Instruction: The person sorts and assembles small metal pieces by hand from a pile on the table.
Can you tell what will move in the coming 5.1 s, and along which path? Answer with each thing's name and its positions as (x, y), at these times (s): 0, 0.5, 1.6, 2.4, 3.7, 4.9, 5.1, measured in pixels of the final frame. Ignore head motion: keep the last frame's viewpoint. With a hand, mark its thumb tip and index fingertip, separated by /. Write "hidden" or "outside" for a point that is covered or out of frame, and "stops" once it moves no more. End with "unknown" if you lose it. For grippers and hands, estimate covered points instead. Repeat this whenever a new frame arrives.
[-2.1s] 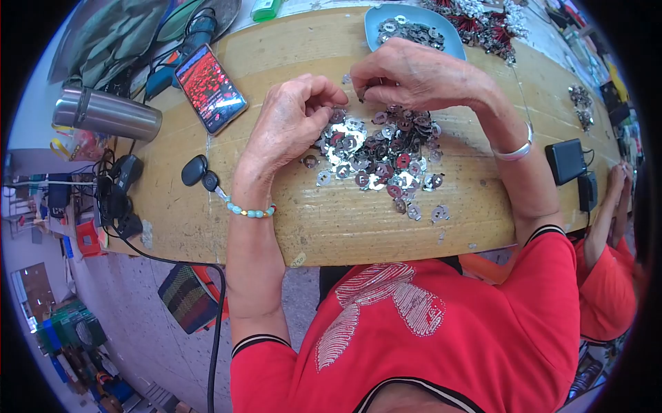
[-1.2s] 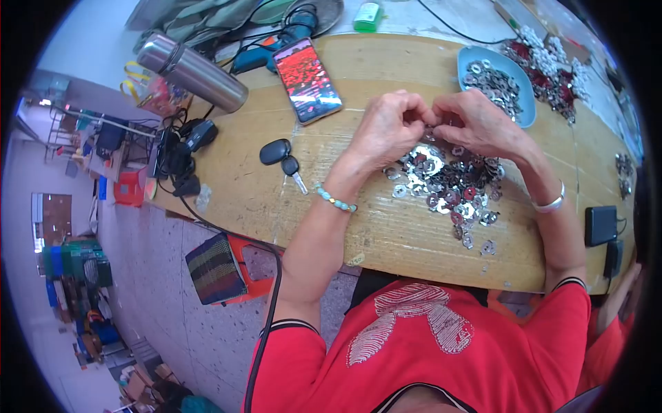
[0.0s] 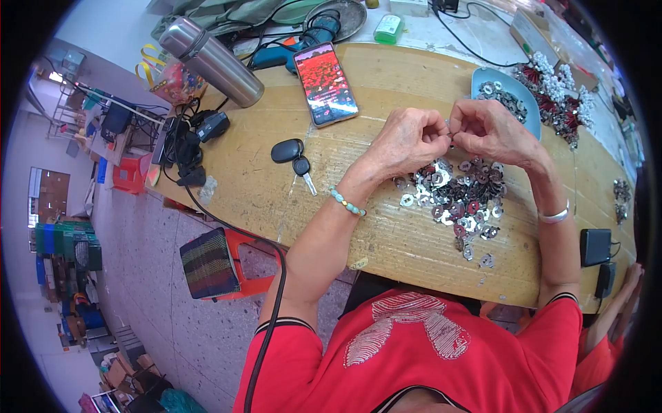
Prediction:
left hand: (447, 142)/(440, 141) (444, 148)/(444, 145) (420, 114)/(429, 111) (433, 125)/(443, 125) (443, 153)/(444, 145) (455, 151)/(455, 146) (456, 149)/(453, 147)
right hand: (461, 138)/(461, 137) (467, 133)/(467, 132) (443, 172)/(441, 162) (462, 143)/(465, 148) (471, 155)/(471, 146) (475, 142)/(469, 147) (473, 145)/(466, 140)

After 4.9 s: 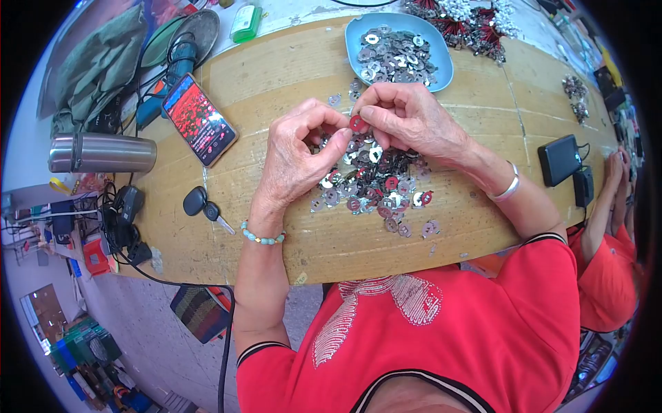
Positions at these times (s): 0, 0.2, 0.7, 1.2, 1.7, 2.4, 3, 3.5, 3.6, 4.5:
right hand: (361, 116)/(358, 123) (360, 120)/(352, 117) (357, 136)/(348, 115) (358, 140)/(356, 120) (356, 140)/(356, 122) (357, 137)/(357, 126) (380, 90)/(386, 88) (375, 114)/(367, 102) (370, 128)/(362, 116) (376, 128)/(375, 120)

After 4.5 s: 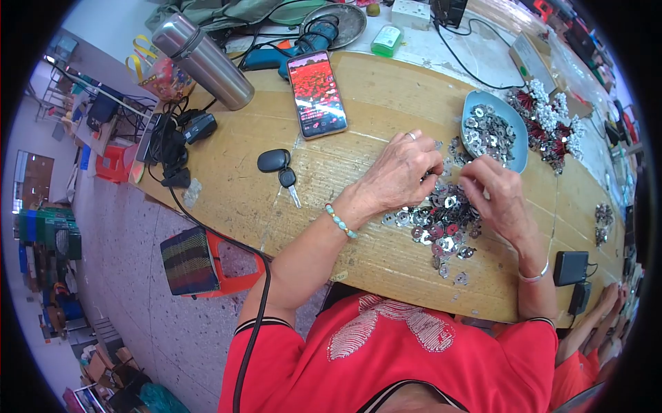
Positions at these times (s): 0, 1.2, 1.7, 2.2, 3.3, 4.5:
left hand: (431, 178)/(433, 171) (447, 169)/(447, 165) (448, 171)/(445, 168) (436, 165)/(437, 161) (438, 175)/(438, 170) (443, 156)/(438, 157)
right hand: (466, 182)/(469, 177) (458, 185)/(461, 177) (453, 189)/(463, 184) (482, 160)/(488, 155) (457, 195)/(455, 182) (462, 189)/(460, 182)

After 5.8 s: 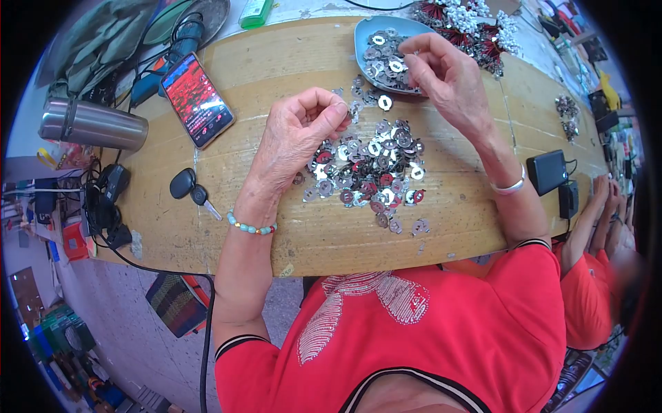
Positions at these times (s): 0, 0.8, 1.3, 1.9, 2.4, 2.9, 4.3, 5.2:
left hand: (347, 106)/(347, 115) (347, 109)/(345, 111) (339, 104)/(339, 107) (344, 136)/(350, 129) (342, 135)/(346, 128) (345, 128)/(346, 121) (332, 138)/(335, 127) (329, 144)/(329, 134)
right hand: (402, 64)/(398, 58) (372, 136)/(368, 125) (361, 153)/(358, 143) (404, 65)/(407, 58) (382, 152)/(379, 140) (374, 126)/(374, 117) (377, 119)/(376, 111) (360, 145)/(358, 135)

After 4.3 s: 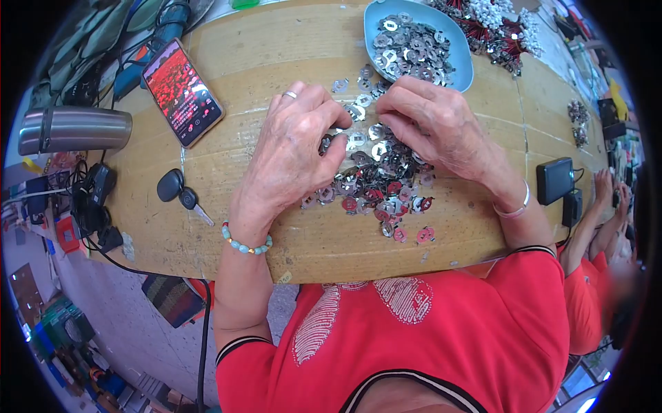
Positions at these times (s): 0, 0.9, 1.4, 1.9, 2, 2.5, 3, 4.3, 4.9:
left hand: (335, 139)/(339, 127) (332, 146)/(332, 134) (332, 149)/(332, 137) (332, 145)/(335, 135) (332, 144)/(335, 134) (334, 140)/(336, 134) (334, 139)/(334, 133) (358, 128)/(350, 128) (357, 125)/(353, 133)
right hand: (388, 120)/(388, 111) (366, 147)/(365, 137) (367, 151)/(353, 136) (367, 147)/(366, 138) (369, 148)/(367, 138) (359, 159)/(354, 142) (360, 146)/(363, 137) (376, 126)/(379, 118) (375, 123)/(375, 121)

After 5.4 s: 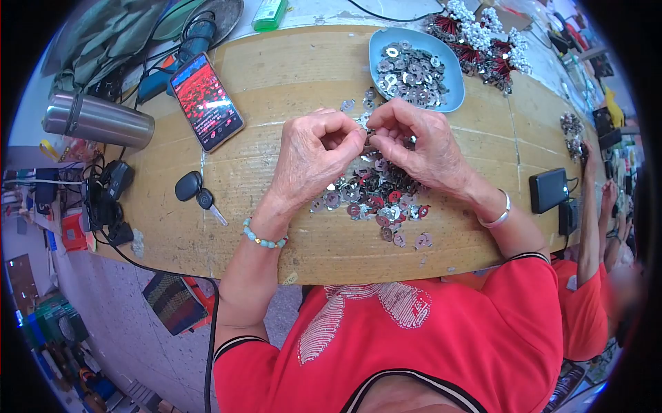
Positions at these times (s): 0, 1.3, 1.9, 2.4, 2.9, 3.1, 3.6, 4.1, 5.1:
small round metal disc: (367, 139) (371, 139) (371, 127) (398, 95) hidden hidden hidden hidden hidden
left hand: (359, 136)/(357, 138) (359, 138)/(357, 137) (361, 135)/(355, 136) (355, 131)/(350, 134) (361, 135)/(355, 136) (360, 136)/(354, 135) (362, 153)/(359, 143) (359, 147)/(357, 142) (377, 142)/(374, 128)
right hand: (376, 136)/(378, 126) (379, 138)/(374, 128) (374, 142)/(377, 117) (395, 107)/(399, 83) (385, 135)/(386, 126) (391, 123)/(393, 119) (404, 142)/(405, 126) (403, 186)/(395, 170) (393, 139)/(400, 138)

